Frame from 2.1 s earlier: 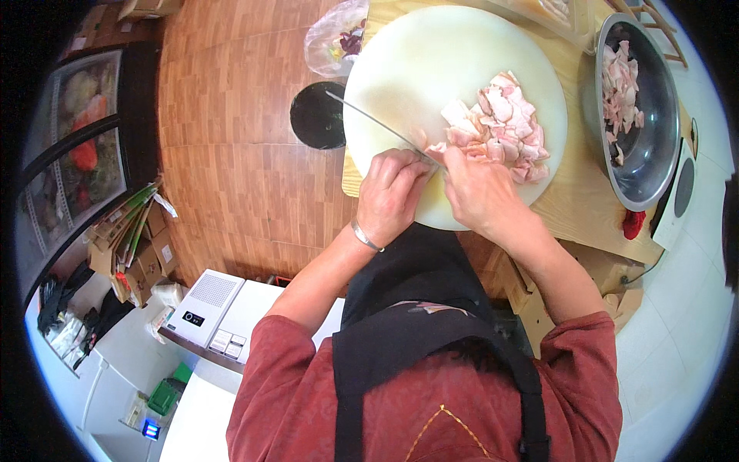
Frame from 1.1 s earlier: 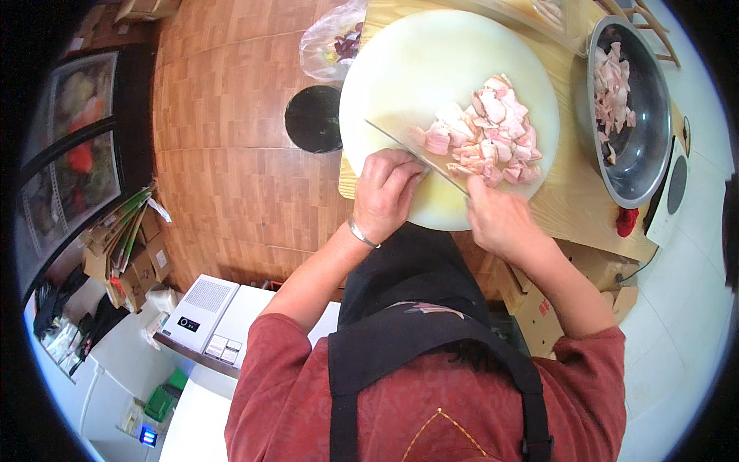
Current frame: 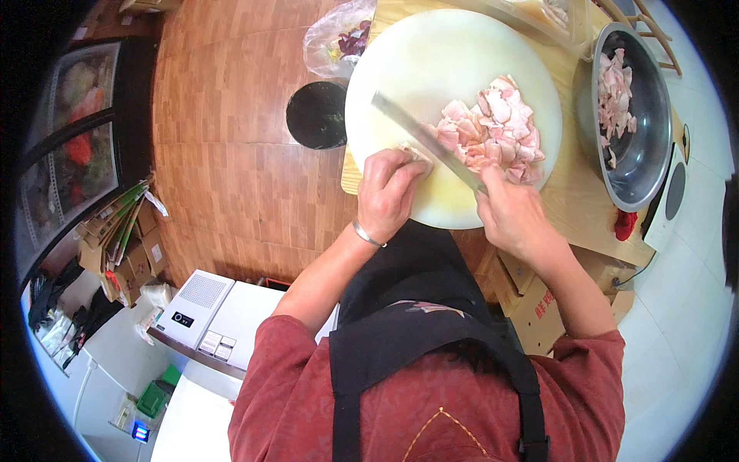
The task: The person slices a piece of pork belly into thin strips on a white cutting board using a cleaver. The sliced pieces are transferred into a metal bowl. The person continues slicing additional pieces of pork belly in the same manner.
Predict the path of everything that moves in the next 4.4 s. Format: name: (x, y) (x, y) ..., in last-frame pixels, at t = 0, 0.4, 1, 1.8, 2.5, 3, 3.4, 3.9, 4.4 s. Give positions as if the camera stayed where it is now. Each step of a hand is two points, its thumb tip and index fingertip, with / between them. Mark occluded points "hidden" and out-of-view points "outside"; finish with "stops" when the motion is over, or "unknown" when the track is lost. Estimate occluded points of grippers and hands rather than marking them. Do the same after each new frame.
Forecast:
steel cleaver: (436, 148) (442, 175) (438, 174) (402, 131) (416, 162) (439, 167) (440, 175) (402, 136) (440, 174)
right hand: (481, 196)/(484, 183) (489, 216)/(491, 207) (490, 218)/(494, 210) (453, 169)/(453, 155) (470, 203)/(471, 192) (488, 215)/(493, 205) (495, 217)/(500, 209) (454, 178)/(454, 157) (494, 216)/(500, 206)

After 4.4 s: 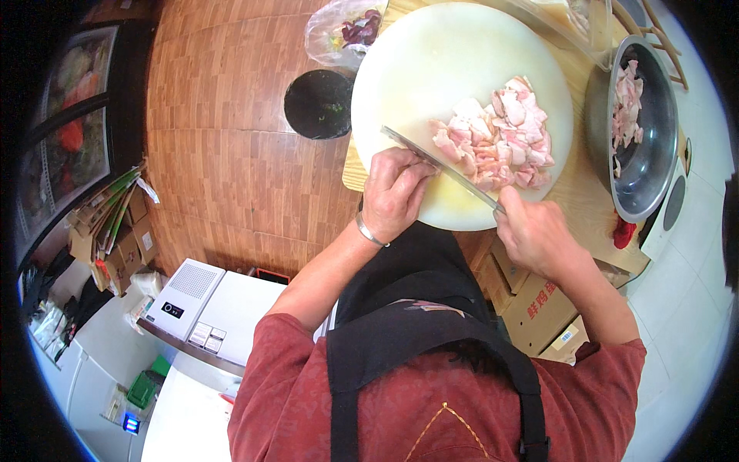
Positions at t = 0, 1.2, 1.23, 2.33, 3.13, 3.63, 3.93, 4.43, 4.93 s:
steel cleaver: (448, 172) (437, 159) (436, 159) (417, 146) (421, 146) (463, 135) (451, 177) (422, 152) (400, 123)
left hand: (424, 177)/(430, 169) (423, 174)/(425, 167) (423, 175)/(426, 168) (421, 177)/(427, 170) (416, 176)/(424, 168) (414, 177)/(424, 169) (408, 180)/(422, 170) (407, 179)/(418, 169) (403, 167)/(410, 162)
right hand: (501, 219)/(508, 209) (491, 206)/(498, 194) (490, 205)/(497, 193) (464, 195)/(468, 176) (468, 197)/(472, 178) (492, 199)/(500, 187) (494, 227)/(502, 218) (464, 204)/(474, 193) (436, 180)/(446, 168)

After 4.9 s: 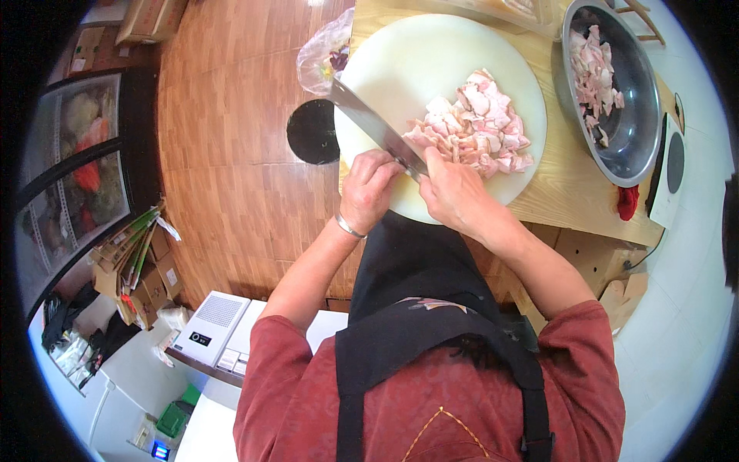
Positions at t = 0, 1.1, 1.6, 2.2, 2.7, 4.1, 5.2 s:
steel cleaver: (383, 134) (519, 120) (507, 148) (502, 149) (646, 163) (626, 213) (589, 150)
pile of thin pork slices: (476, 127) (465, 130) (476, 125) (478, 98) (598, 84) stops
pork belly block with skin: hidden (507, 3) (507, 3) (507, 3) (507, 3) (507, 3) outside
left hand: (394, 174)/(398, 167) (421, 147)/(410, 118) (476, 171)/(479, 103) (504, 155)/(522, 112) (582, 96)/(581, 76) (592, 95)/(602, 72) outside
right hand: (424, 180)/(431, 168) (515, 176)/(519, 164) (496, 194)/(500, 180) (491, 197)/(488, 180) (627, 191)/(628, 179) (604, 248)/(603, 238) (572, 204)/(572, 187)

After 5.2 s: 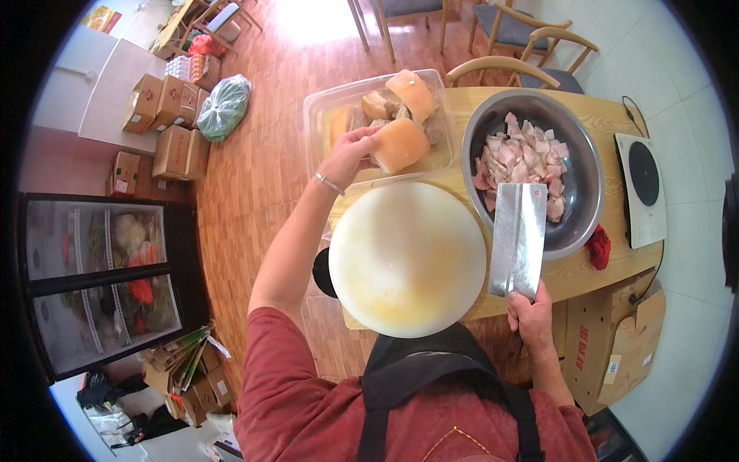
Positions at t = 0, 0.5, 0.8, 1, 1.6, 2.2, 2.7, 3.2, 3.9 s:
steel cleaver: (518, 243) (484, 256) (446, 269) (430, 277) (423, 275) (420, 271) (393, 258) (413, 260) (410, 264)
pork belly block with skin: (400, 146) (410, 266) stops
left hand: (379, 139)/(386, 134) (385, 292)/(409, 277) (391, 277)/(384, 266) (391, 273)/(384, 265) (392, 274)/(383, 269) (404, 274)/(397, 267) (407, 273)/(402, 269) (408, 275)/(402, 271) (398, 274)/(394, 268)
right hand: (511, 294)/(512, 280) (493, 303)/(492, 285) (480, 308)/(481, 300) (469, 309)/(470, 303) (467, 303)/(468, 297) (466, 299)/(467, 291) (437, 281)/(436, 269) (453, 289)/(454, 279) (454, 294)/(455, 286)

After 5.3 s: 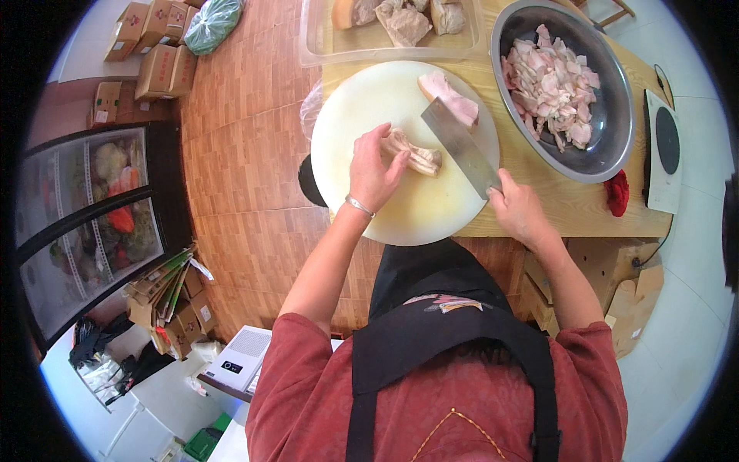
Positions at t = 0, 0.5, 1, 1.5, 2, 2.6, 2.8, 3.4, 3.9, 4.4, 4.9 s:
steel cleaver: (464, 150) (441, 169) (430, 180) (428, 177) (428, 181) (427, 180) (427, 182) (437, 153) (434, 188) (433, 190) (422, 185)
pork belly block with skin: (412, 154) (415, 173) (416, 178) (416, 178) (416, 179) (415, 180) (416, 180) (422, 178) (408, 183) (410, 177) (410, 175)
left hand: (404, 152)/(392, 127) (401, 177)/(406, 164) (401, 180)/(404, 162) (401, 181)/(405, 162) (399, 181)/(404, 158) (400, 182)/(405, 165) (400, 182)/(404, 163) (412, 197)/(421, 170) (412, 193)/(399, 170) (412, 194)/(418, 165) (417, 198)/(419, 170)
right hand: (491, 193)/(496, 179) (488, 199)/(489, 193) (487, 209)/(484, 204) (483, 209)/(481, 201) (485, 214)/(481, 205) (483, 211)/(483, 204) (484, 213)/(482, 205) (473, 185)/(478, 173) (487, 221)/(486, 217) (494, 220)/(491, 216) (481, 211)/(478, 205)

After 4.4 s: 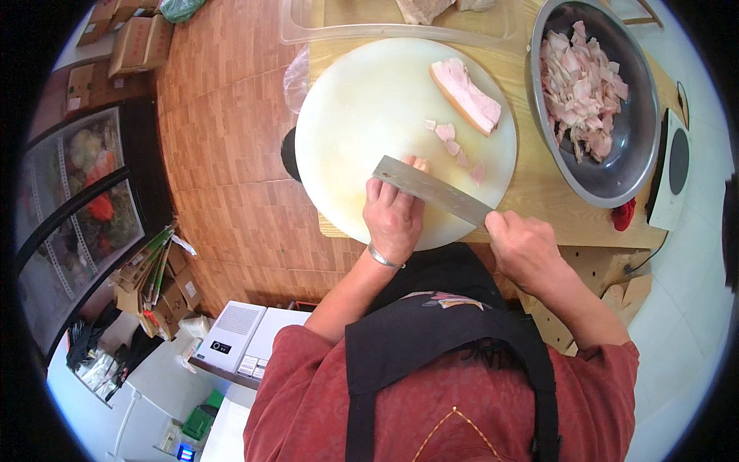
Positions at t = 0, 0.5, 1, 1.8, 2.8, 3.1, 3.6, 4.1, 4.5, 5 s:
steel cleaver: (438, 193) (426, 185) (417, 152) (428, 187) (417, 184) (412, 178) (439, 197) (434, 193) (419, 146) (429, 194)
left hand: (412, 194)/(423, 164) (417, 197)/(423, 169) (421, 192)/(423, 180) (418, 197)/(420, 175) stops
right hand: (501, 234)/(500, 230) (489, 222)/(486, 215) (468, 197)/(467, 188) (488, 222)/(486, 217) (487, 227)/(484, 221) (473, 215)/(470, 208) (501, 239)/(502, 237) (492, 231)/(490, 225) (465, 194)/(467, 187) (494, 235)/(493, 231)

